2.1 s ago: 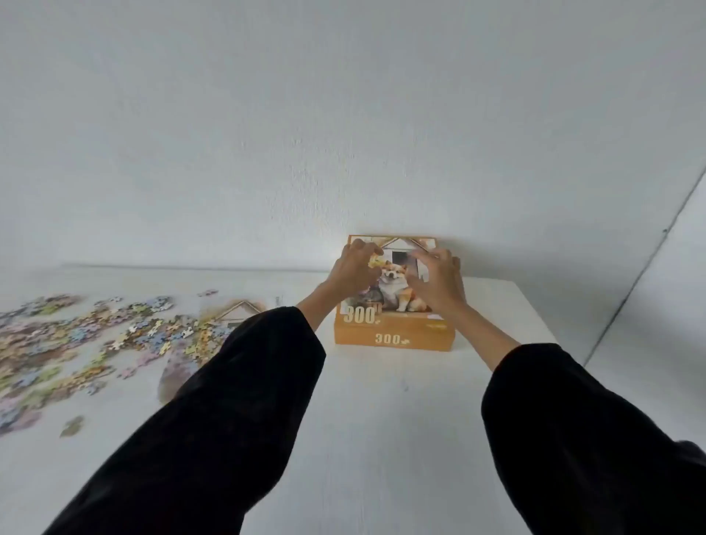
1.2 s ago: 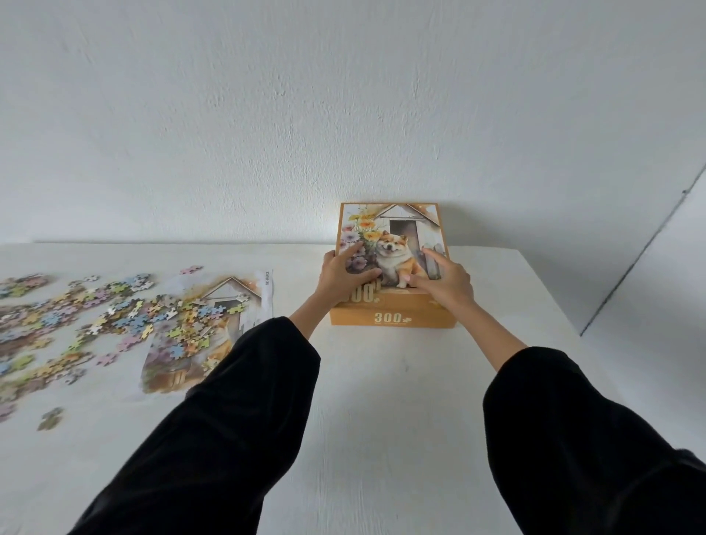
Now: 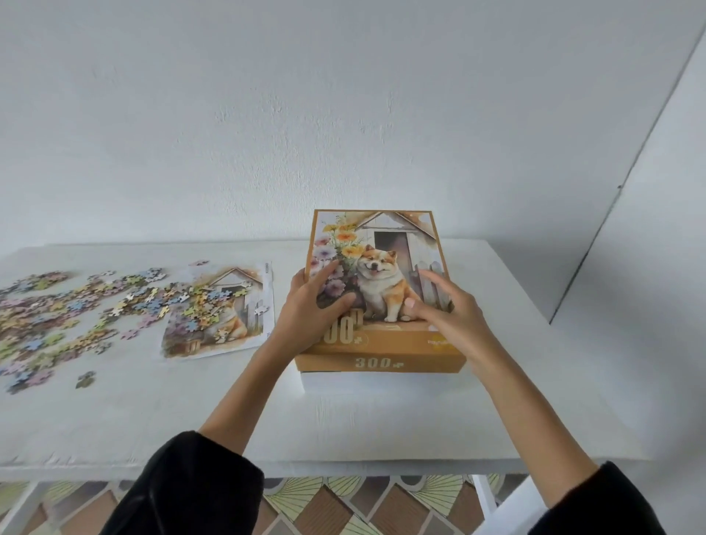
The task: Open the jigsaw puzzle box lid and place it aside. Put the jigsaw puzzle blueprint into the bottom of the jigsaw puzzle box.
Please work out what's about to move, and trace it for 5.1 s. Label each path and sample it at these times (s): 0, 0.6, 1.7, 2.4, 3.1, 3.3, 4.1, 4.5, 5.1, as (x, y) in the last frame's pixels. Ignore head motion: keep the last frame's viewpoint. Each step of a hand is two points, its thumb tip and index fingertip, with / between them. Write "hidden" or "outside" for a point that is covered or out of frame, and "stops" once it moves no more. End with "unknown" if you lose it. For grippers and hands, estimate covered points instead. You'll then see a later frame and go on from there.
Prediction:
orange puzzle box lid with dog picture: (377, 282) (486, 224) (473, 253) stops
white puzzle box base: (375, 382) (375, 382) (375, 382) (374, 318) (368, 259) (366, 246) (373, 254) (369, 263) (369, 263)
left hand: (352, 291)/(337, 253) (462, 228)/(444, 204) (451, 247)/(435, 236) (349, 332)/(332, 304) (338, 271)/(336, 262) (338, 257)/(339, 251) (340, 259)/(338, 246) (295, 256)/(295, 240) (193, 324)/(183, 309)
right hand: (405, 297)/(420, 265) (516, 235)/(522, 212) (485, 238)/(489, 226) (397, 333)/(401, 308) (396, 274)/(398, 257) (394, 262)/(396, 248) (395, 264)/(397, 251) (344, 255)/(342, 237) (241, 311)/(245, 289)

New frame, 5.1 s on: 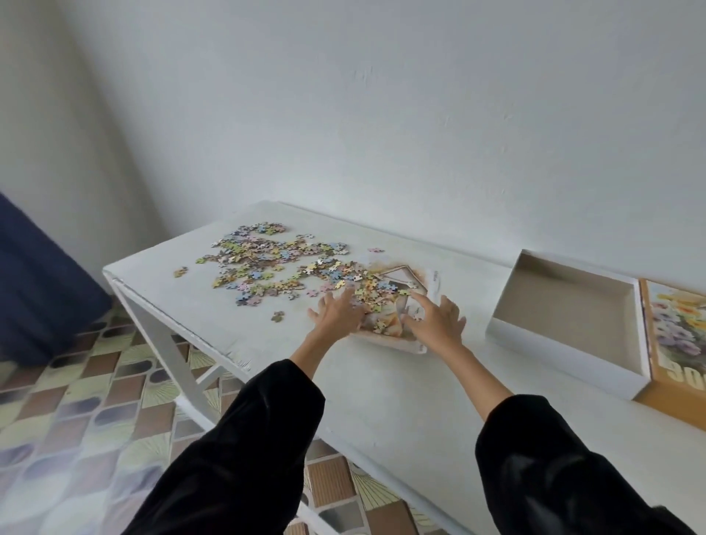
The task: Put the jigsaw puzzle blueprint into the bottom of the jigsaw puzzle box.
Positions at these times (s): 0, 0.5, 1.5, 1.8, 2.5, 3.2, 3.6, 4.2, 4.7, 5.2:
paper puzzle blueprint sheet: (388, 306) (391, 299) (361, 239) (355, 240) (367, 225) (582, 240) (574, 295) (566, 314) (557, 322) (558, 321)
left hand: (360, 307)/(356, 290) (345, 302)/(365, 281) (310, 282)/(325, 252) (321, 282)/(331, 249) (331, 263)/(333, 221) (522, 261)/(536, 222) (524, 305)/(540, 265) (550, 306)/(557, 291) (549, 298)/(552, 284) (549, 302)/(547, 291)
right hand: (403, 313)/(412, 293) (405, 319)/(407, 307) (394, 278)/(392, 254) (409, 277)/(382, 253) (420, 263)/(403, 234) (647, 289)/(633, 253) (636, 336)/(624, 311) (598, 322)/(601, 288) (590, 312)/(584, 297) (581, 318)/(584, 313)

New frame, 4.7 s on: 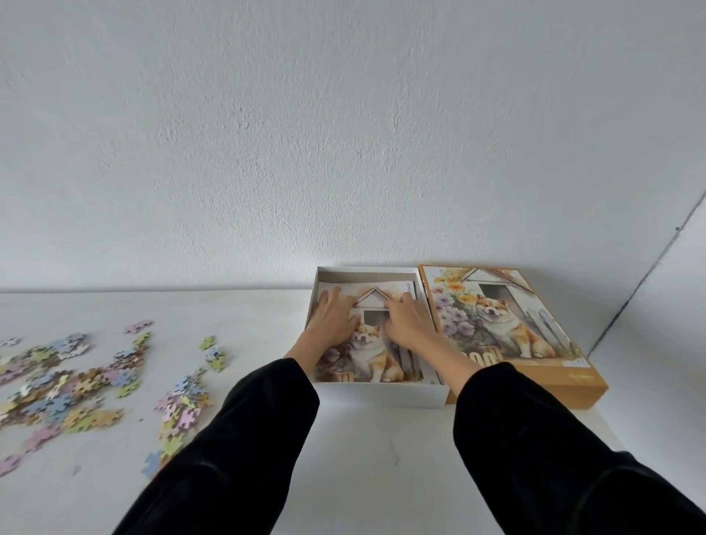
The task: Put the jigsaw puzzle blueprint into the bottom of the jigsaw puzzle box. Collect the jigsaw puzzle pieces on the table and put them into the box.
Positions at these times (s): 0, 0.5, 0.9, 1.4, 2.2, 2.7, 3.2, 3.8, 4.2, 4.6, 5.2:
pile of colorful jigsaw pieces: (72, 392) (72, 392) (72, 392) (72, 392) (72, 392) (72, 392) (72, 392) outside outside outside outside
left hand: (355, 313)/(354, 295) (356, 318)/(352, 304) (354, 317)/(353, 309) (254, 345)/(261, 334) outside outside/(7, 359) (32, 382)/(51, 358) (45, 376)/(67, 350) stops
right hand: (391, 316)/(383, 300) (386, 324)/(388, 316) (392, 329)/(388, 309) (327, 326)/(318, 295) (25, 397)/(34, 362) (57, 397)/(68, 369) (108, 376)/(128, 349) (80, 405)/(120, 371) (148, 368)/(175, 347) (83, 383)/(112, 353) (133, 358)/(170, 333)

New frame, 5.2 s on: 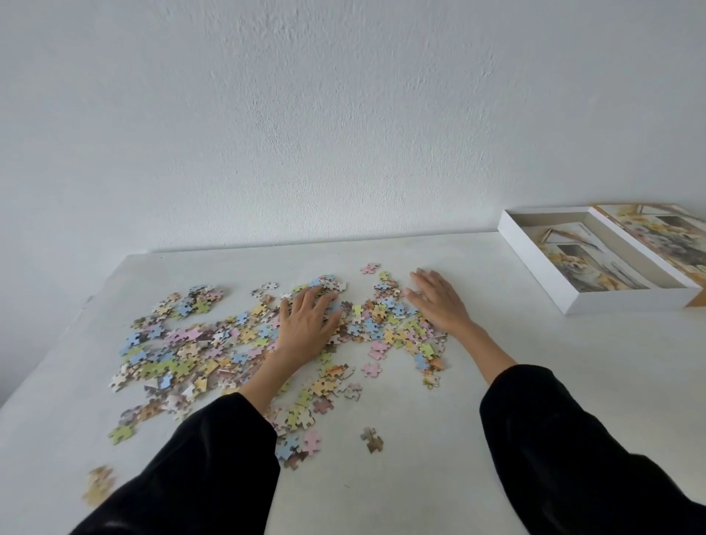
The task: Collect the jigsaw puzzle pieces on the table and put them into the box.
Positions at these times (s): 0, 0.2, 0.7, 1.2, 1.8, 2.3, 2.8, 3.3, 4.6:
pile of colorful jigsaw pieces: (270, 347) (270, 347) (286, 356) (289, 353) (293, 349) (297, 351) (296, 351) (287, 356) (309, 353)
left hand: (337, 307)/(333, 289) (338, 307)/(332, 289) (270, 269)/(280, 262) (148, 330)/(142, 324) (159, 303)/(152, 298) (214, 297)/(211, 276) (223, 282)/(223, 270) (270, 297)/(273, 283) (317, 315)/(314, 290)
right hand: (405, 290)/(412, 271) (389, 298)/(392, 275) (334, 325)/(346, 294) (340, 322)/(343, 297) (340, 323)/(343, 297) (338, 321)/(343, 300) (345, 275)/(355, 257) (309, 308)/(305, 287) (349, 422)/(356, 365)

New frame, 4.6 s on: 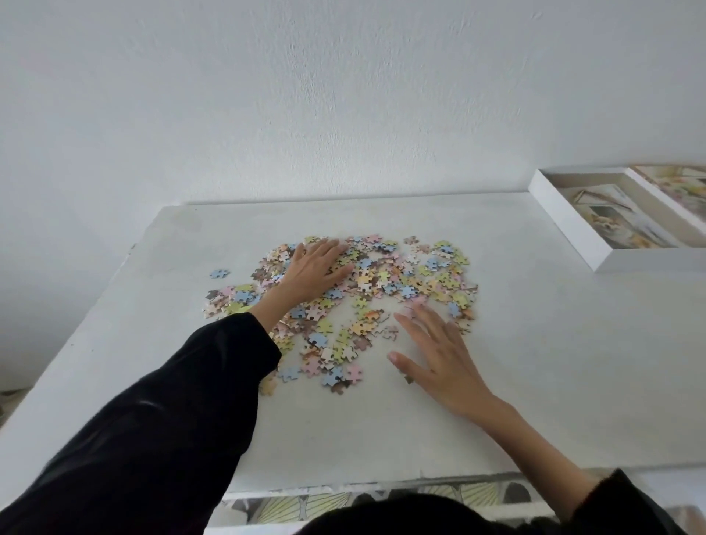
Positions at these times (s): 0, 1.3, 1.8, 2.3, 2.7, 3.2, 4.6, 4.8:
pile of colorful jigsaw pieces: (347, 298) (344, 297) (333, 298) (333, 298) (338, 294) (342, 294) stops
left hand: (352, 265)/(347, 243) (354, 266)/(346, 246) (310, 228)/(318, 226) (141, 322)/(149, 311) (226, 318)/(195, 301) (239, 257)/(218, 252) (290, 280)/(275, 254) (296, 273)/(280, 247)
right hand: (393, 354)/(394, 310) (391, 292)/(415, 253) (334, 275)/(341, 247) (336, 280)/(340, 251) (335, 280)/(340, 252) (344, 287)/(336, 258) (391, 283)/(412, 250) (383, 280)/(401, 249)

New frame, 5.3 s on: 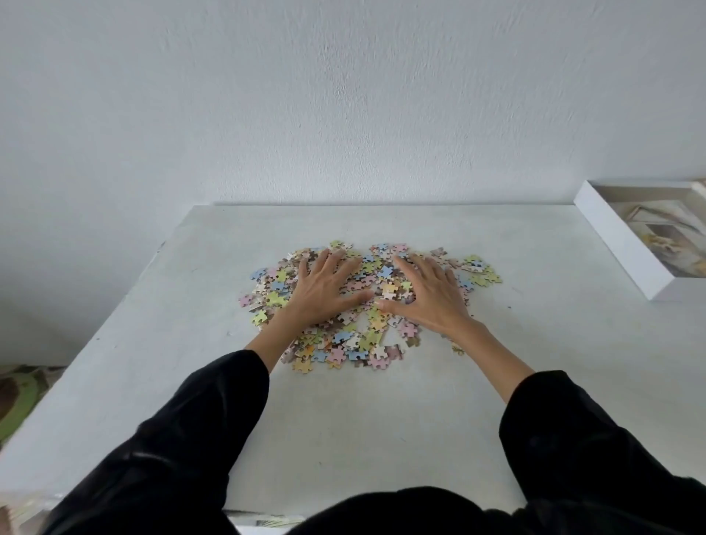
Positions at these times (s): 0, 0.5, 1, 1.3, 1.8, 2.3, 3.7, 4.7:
handful of jigsaw pieces: hidden (347, 285) (344, 258) (358, 250) (407, 245) (602, 234) (696, 244) outside
handful of jigsaw pieces: hidden (400, 286) (405, 248) (413, 228) (481, 209) (685, 177) outside outside
left hand: (371, 291)/(360, 255) (368, 293)/(363, 281) (365, 262)/(361, 264) (381, 253)/(376, 256) (428, 245)/(421, 248) (612, 233)/(599, 239) outside (434, 288)/(431, 275)
right hand: (378, 303)/(394, 252) (390, 293)/(392, 273) (394, 252)/(396, 244) (405, 232)/(408, 227) (455, 214)/(460, 212) (626, 179)/(628, 181) (667, 193)/(657, 194) (477, 278)/(466, 265)

